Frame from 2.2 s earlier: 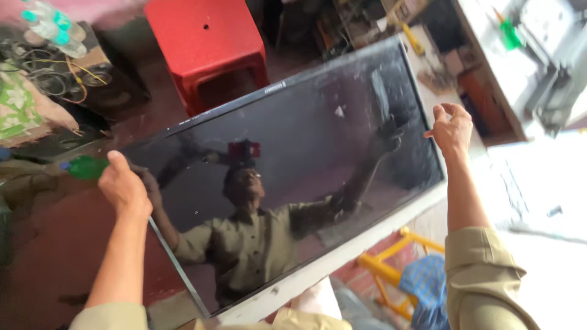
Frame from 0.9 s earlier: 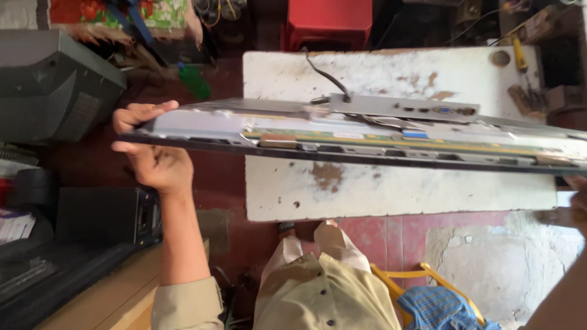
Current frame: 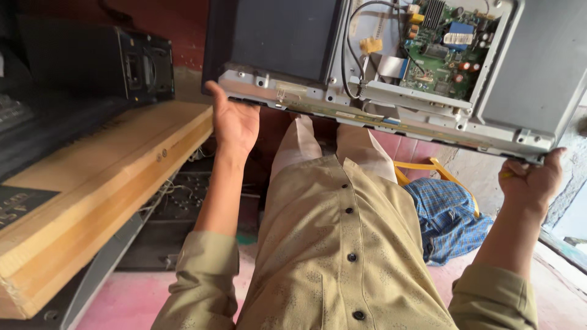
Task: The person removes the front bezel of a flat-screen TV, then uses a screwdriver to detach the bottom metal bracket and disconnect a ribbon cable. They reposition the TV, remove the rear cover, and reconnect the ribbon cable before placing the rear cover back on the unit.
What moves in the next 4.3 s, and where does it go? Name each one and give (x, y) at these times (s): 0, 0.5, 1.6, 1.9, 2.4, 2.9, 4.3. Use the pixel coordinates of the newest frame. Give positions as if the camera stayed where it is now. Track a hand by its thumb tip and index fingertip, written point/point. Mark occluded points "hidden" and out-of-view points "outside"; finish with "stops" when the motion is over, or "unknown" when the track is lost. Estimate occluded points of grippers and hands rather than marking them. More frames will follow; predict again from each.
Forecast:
flat-screen TV: (394, 55) (408, 52) (408, 57) (408, 63) (406, 69) (406, 69) (410, 64)
small yellow screwdriver: (507, 174) hidden (363, 150) (359, 149) (356, 149) (357, 149) (358, 143)
left hand: (210, 85)/(236, 70) (257, 87)/(285, 87) (325, 99)/(336, 96) (334, 103)/(337, 102) (337, 106)/(338, 103) (342, 108)/(342, 98) (345, 105)/(346, 100)
right hand: (570, 142)/(543, 140) outside/(566, 104) (380, 105)/(369, 108) (375, 107)/(365, 106) (373, 107)/(365, 106) (370, 109)/(366, 102) (370, 103)/(369, 106)

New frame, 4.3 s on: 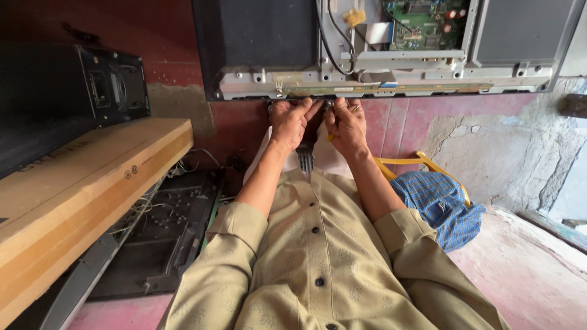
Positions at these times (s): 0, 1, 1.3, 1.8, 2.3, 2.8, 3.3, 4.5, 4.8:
flat-screen TV: (381, 39) (375, 32) (374, 33) (373, 33) (372, 31) (368, 36) (363, 36) (371, 27) (372, 29)
left hand: (311, 94)/(313, 88) (292, 111)/(294, 92) (252, 93)/(279, 88) (272, 86)/(289, 90) (296, 97)/(297, 91) (299, 100)/(301, 97) (281, 97)/(275, 95) (278, 78)/(286, 83) (273, 78)/(285, 82)
right hand: (339, 88)/(339, 92) (349, 91)/(335, 98) (353, 85)/(339, 98) (346, 87)/(333, 99) (331, 99)/(332, 107) (328, 96)/(329, 99) (331, 99)/(330, 98) (337, 87)/(326, 103) (344, 93)/(332, 103)

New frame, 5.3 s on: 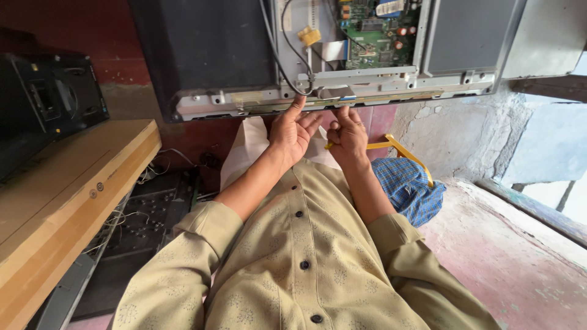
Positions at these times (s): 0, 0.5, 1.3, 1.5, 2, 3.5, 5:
flat-screen TV: (332, 48) (319, 43) (319, 53) (317, 51) (322, 46) (343, 25) (341, 13)
small yellow screwdriver: (329, 146) (347, 144) (395, 143) (391, 141) (390, 149) (387, 141) (400, 146)
left hand: (300, 96)/(308, 96) (300, 95)/(304, 92) (361, 95)/(356, 94) (369, 93)/(359, 90) (370, 107)/(366, 96) (375, 107)/(370, 95) (367, 112)/(365, 94)
right hand: (346, 104)/(340, 105) (359, 101)/(359, 103) (425, 96)/(401, 102) (416, 97)/(397, 101) (407, 111)/(403, 102) (410, 100)/(404, 97) (414, 109)/(408, 102)

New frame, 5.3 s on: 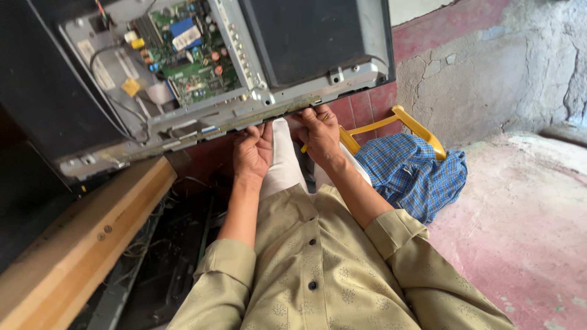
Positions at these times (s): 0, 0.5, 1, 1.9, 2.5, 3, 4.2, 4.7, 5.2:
flat-screen TV: (179, 60) (189, 71) (199, 69) (202, 76) (204, 71) (202, 71) (212, 65) stops
small yellow screwdriver: (305, 148) (305, 148) (304, 153) (290, 154) (293, 151) (284, 157) (292, 158) (287, 163) (276, 158)
left hand: (259, 121)/(251, 116) (255, 118)/(245, 111) (254, 119)/(248, 107) (247, 117)/(241, 116) (249, 121)/(247, 115) (250, 121)/(250, 115) (252, 118)/(251, 117) (211, 137)/(211, 136) (228, 126)/(227, 122)
right hand: (304, 102)/(298, 97) (305, 99)/(302, 95) (302, 107)/(297, 107) (276, 109)/(275, 100) (281, 111)/(280, 116) (274, 111)/(278, 112) (273, 113)/(281, 116) (264, 120)/(272, 124) (258, 119)/(260, 127)

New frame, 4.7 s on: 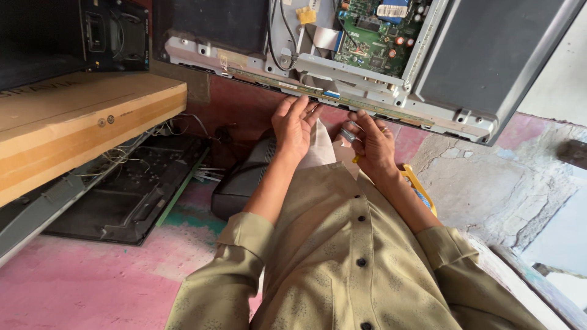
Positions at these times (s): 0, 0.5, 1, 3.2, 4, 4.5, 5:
flat-screen TV: (358, 46) (356, 46) (358, 41) outside outside (370, 2) outside
small yellow screwdriver: (356, 159) (350, 150) (349, 150) hidden hidden (464, 169) (438, 184)
left hand: (305, 98)/(304, 97) (327, 98)/(325, 94) (328, 97)/(325, 94) (302, 103)/(307, 100) (169, 43)/(193, 42) (194, 39)/(204, 48) (209, 37)/(212, 41)
right hand: (363, 113)/(364, 120) (358, 109)/(354, 116) (361, 111)/(357, 114) (471, 133)/(466, 132) (508, 127)/(496, 125) (507, 129)/(481, 121) (481, 153)/(459, 150)

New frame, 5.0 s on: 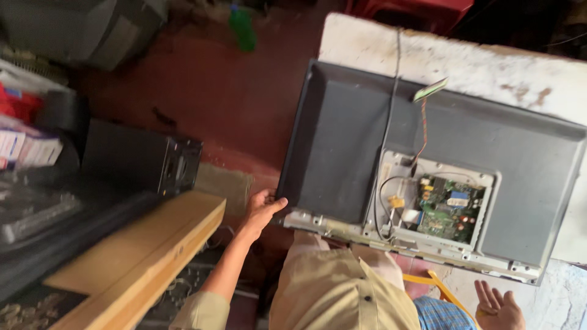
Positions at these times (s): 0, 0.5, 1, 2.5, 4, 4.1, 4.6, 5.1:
flat-screen TV: (431, 165) (420, 171) (408, 173) (494, 98) (536, 135) (533, 133) (568, 153) (550, 157)
small yellow screwdriver: (482, 313) hidden hidden hidden hidden hidden hidden (510, 235)
black power cord: (388, 133) (388, 133) (388, 133) (388, 133) (433, 106) (369, 120) (386, 255) (386, 255)
left hand: (286, 196)/(284, 195) (309, 93)/(301, 95) (303, 92)/(291, 108) (288, 38)/(289, 62) outside (354, 6)/(294, 14) (525, 81)/(509, 52) (497, 74)/(488, 69)
right hand: (515, 286)/(492, 279) (528, 308)/(509, 309) (574, 250)/(567, 254) outside outside (586, 92)/outside outside (513, 222)/(506, 207)

